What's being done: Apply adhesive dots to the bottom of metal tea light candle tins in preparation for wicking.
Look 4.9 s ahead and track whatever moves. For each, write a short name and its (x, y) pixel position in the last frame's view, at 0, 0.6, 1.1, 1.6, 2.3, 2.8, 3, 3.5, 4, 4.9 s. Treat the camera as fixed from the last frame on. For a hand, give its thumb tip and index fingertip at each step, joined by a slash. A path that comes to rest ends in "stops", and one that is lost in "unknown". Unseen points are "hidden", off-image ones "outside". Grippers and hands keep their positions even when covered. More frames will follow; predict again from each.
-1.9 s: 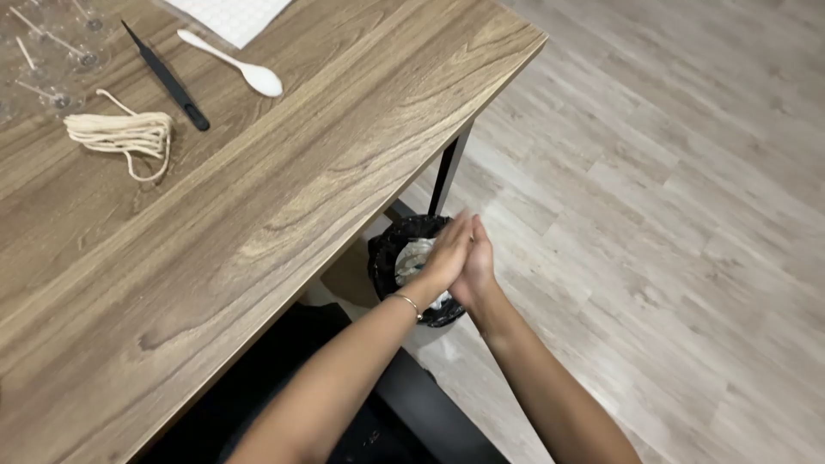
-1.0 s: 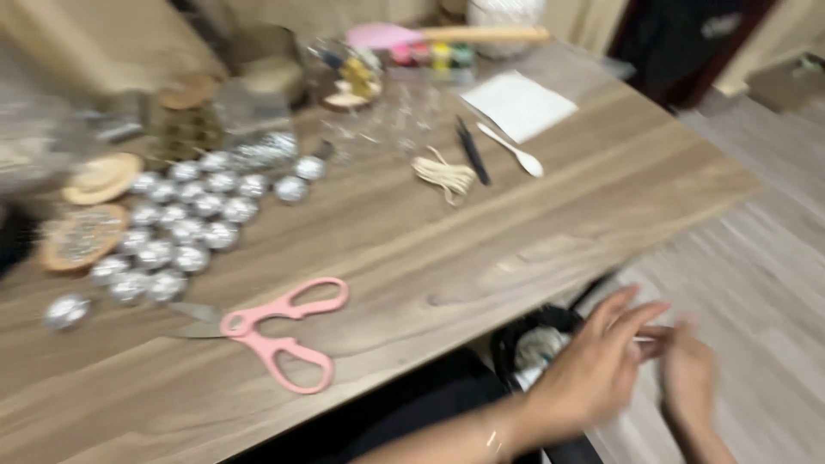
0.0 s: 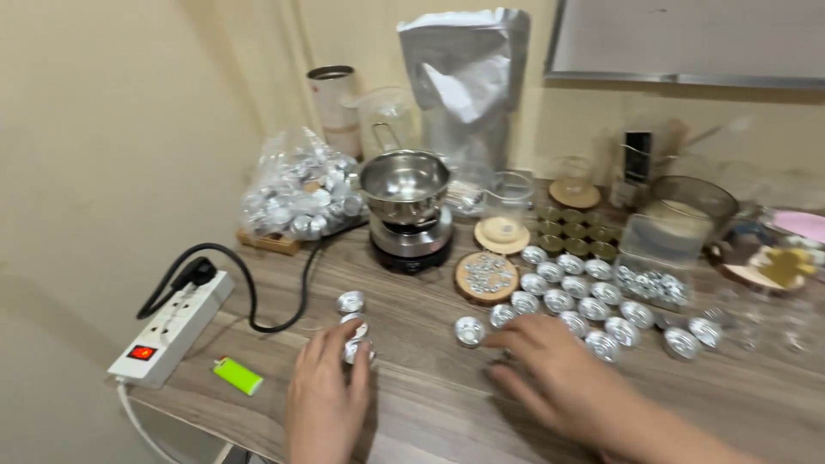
metal tea light tin: (351, 303) (340, 252) (494, 219) (639, 265) hidden hidden hidden hidden (625, 272) (645, 307)
metal tea light tin: (355, 327) (340, 274) (474, 278) (644, 283) (627, 262) (615, 247) (608, 260) (589, 250) (625, 245) (625, 245)
metal tea light tin: (357, 351) (352, 297) (388, 298) (579, 278) (575, 270) (565, 268) (566, 267) (564, 261) (596, 257) (596, 257)
metal tea light tin: (330, 385) (345, 325) (374, 320) hidden hidden hidden hidden hidden (535, 276) (577, 265)
left hand: (364, 346)/(355, 321) (376, 322)/(333, 284) (398, 319)/(386, 302) (561, 302)/(557, 278) (571, 311)/(553, 267) (566, 312)/(547, 270) (570, 315)/(544, 265) (571, 312)/(540, 273) (555, 319)/(536, 262) (451, 196)/(443, 184)
right hand: (497, 375)/(490, 347) (345, 269)/(343, 253) (503, 249)/(504, 238) (632, 284)/(630, 261) (601, 294)/(594, 280) (614, 291)/(601, 272) (618, 307)/(607, 284) (596, 306)/(586, 282) (625, 299)/(619, 279) (675, 303)/(668, 287)

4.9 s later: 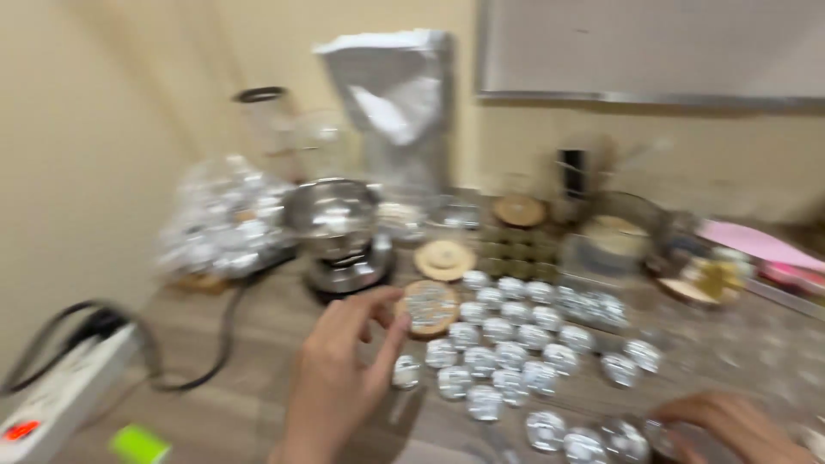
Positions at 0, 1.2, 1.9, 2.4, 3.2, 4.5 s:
clear plastic bag of tins: (224, 222) (161, 212) (205, 223) (217, 223) (235, 223) (206, 230)
metal tea light tin: (660, 436) hidden hidden hidden hidden (632, 356)
handful of metal tea light tins: hidden hidden hidden (235, 230) (342, 351) (343, 348)
left hand: (400, 320)/(392, 304) (137, 247)/(142, 246) (149, 262)/(150, 250) (187, 265)/(175, 226) (208, 256)/(210, 220) (315, 355)/(318, 303)
right hand: (698, 432)/(688, 410) (211, 214)/(206, 210) (192, 264)/(179, 227) (214, 236)/(212, 225) (315, 378)/(295, 374) (343, 433)/(337, 359)

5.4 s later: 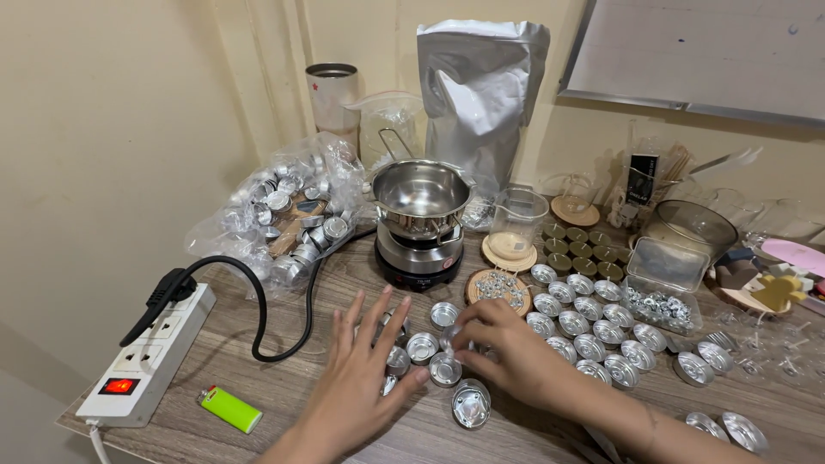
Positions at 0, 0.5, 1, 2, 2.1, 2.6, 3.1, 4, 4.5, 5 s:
handful of metal tea light tins: (410, 354) (393, 336) (360, 347) (360, 347) (360, 347) (360, 347) (360, 347) (360, 347) (372, 348) (398, 353)
left hand: (428, 372)/(407, 294) (457, 354)/(440, 337) (482, 366)/(473, 350) (660, 395)/(654, 389) (650, 394)/(652, 388) outside/(636, 403) (595, 438)/(588, 401) (422, 440)/(400, 394) (428, 419)/(395, 316) (407, 388)/(375, 341)
right hand: (460, 363)/(457, 348) (487, 340)/(483, 329) (506, 354)/(494, 333) (707, 438)/(702, 413) (726, 444)/(722, 420) (731, 454)/(720, 422) (726, 455)/(713, 416) (452, 414)/(440, 376) (397, 350)/(409, 310) (711, 394)/(704, 367)

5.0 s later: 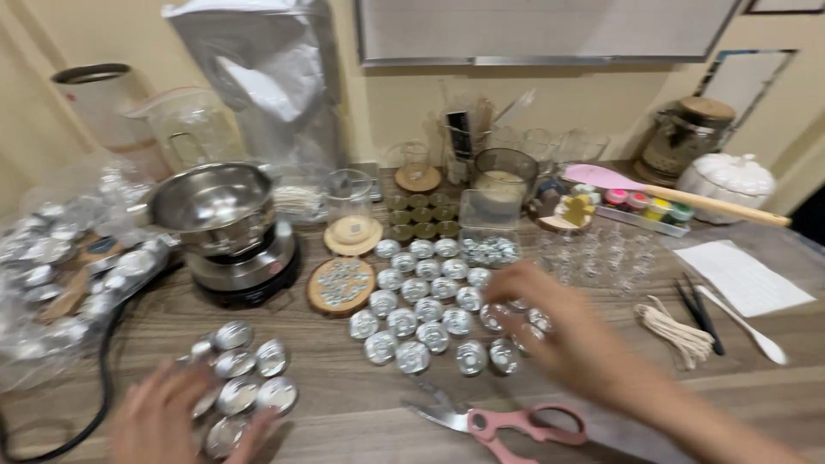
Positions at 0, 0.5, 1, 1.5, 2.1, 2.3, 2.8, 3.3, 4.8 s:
white sheet of adhesive dots: (744, 277) (744, 277) (744, 277) (716, 266) (694, 268) (713, 252) (511, 302) (398, 274) (479, 453)
handful of metal tea light tins: (235, 380) (197, 387) stops
left hand: (263, 411)/(210, 376) (393, 358)/(379, 357) (393, 338)/(386, 340) unknown
right hand: (499, 323)/(491, 300) (693, 267)/(696, 272) (667, 232)/(668, 227) (730, 292)/(764, 290) (714, 287)/(739, 284) (740, 267)/(761, 257) (547, 288)/(549, 259) (596, 310)/(596, 299) (696, 293)/(717, 293)

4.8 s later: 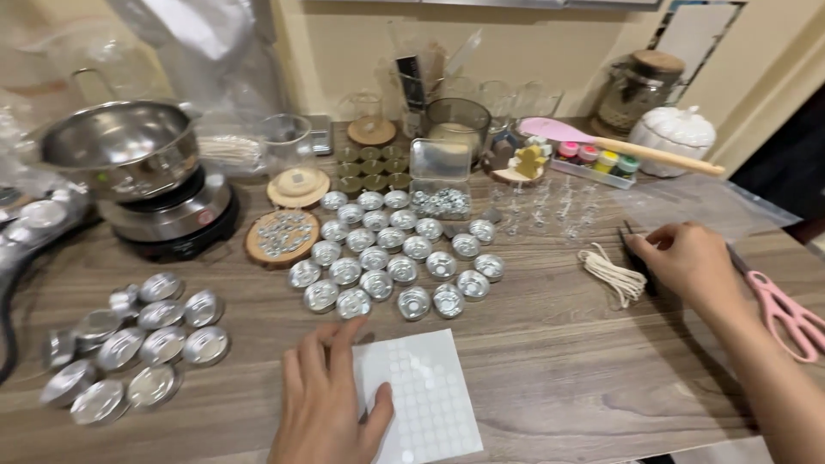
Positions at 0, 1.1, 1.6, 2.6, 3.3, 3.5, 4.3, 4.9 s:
black tweezers: (637, 258) (480, 267) (475, 317) (473, 330) (430, 307) (420, 327) (438, 327) (430, 338)
white sheet of adhesive dots: (412, 396) (365, 392) stops
metal tea light tin: hidden hidden (355, 334) (426, 333) (335, 379) (335, 369) (326, 327) (362, 333)
left hand: (382, 390)/(361, 318) (180, 326)/(166, 305) (339, 318)/(333, 306) (435, 367)/(412, 298) (334, 406)/(326, 350) (339, 395)/(326, 339) (356, 384)/(339, 350) (347, 368)/(336, 335)
right hand: (635, 241)/(655, 240) (491, 258)/(467, 246) (436, 295)/(439, 305) (433, 320)/(438, 308) (404, 328)/(400, 316) (400, 347)/(391, 330) (425, 350)/(423, 329) (412, 359)/(411, 336)

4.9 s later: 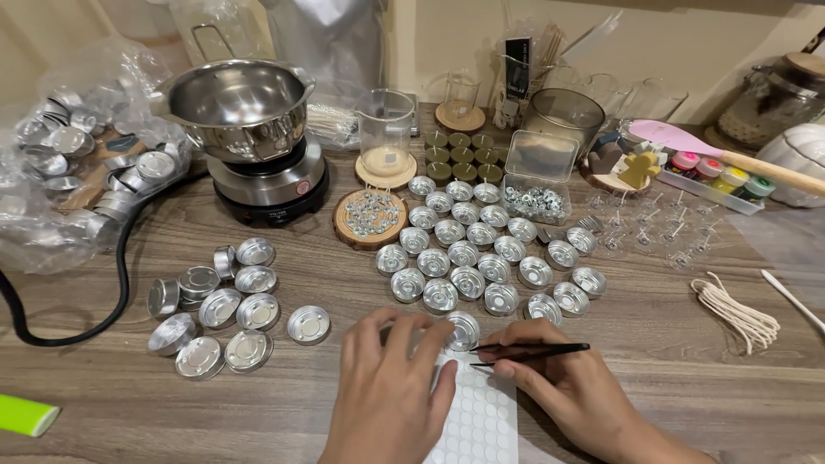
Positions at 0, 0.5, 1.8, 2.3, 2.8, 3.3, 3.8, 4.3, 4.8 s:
black tweezers: (532, 352) (534, 346) (522, 351) (502, 366) (518, 358) (521, 352) (507, 380) (481, 390) (478, 368)
metal tea light tin: (460, 331) (416, 342) (426, 359) (420, 351) (431, 338) (430, 366) (419, 369) stops
left hand: (441, 364)/(432, 328) (411, 381)/(408, 351) (454, 385)/(409, 322) (425, 365)/(414, 324) (420, 358)/(406, 314) (423, 355)/(420, 330) (424, 399)/(404, 324) (425, 399)/(411, 341) (424, 397)/(413, 340)
right hand: (504, 368)/(502, 343) (505, 365)/(502, 340) (485, 354)/(491, 332) (466, 374)/(474, 348) (478, 361)/(490, 338) (482, 352)/(495, 335) (468, 386)/(479, 361) (448, 402)/(449, 383) (447, 390)/(455, 377)

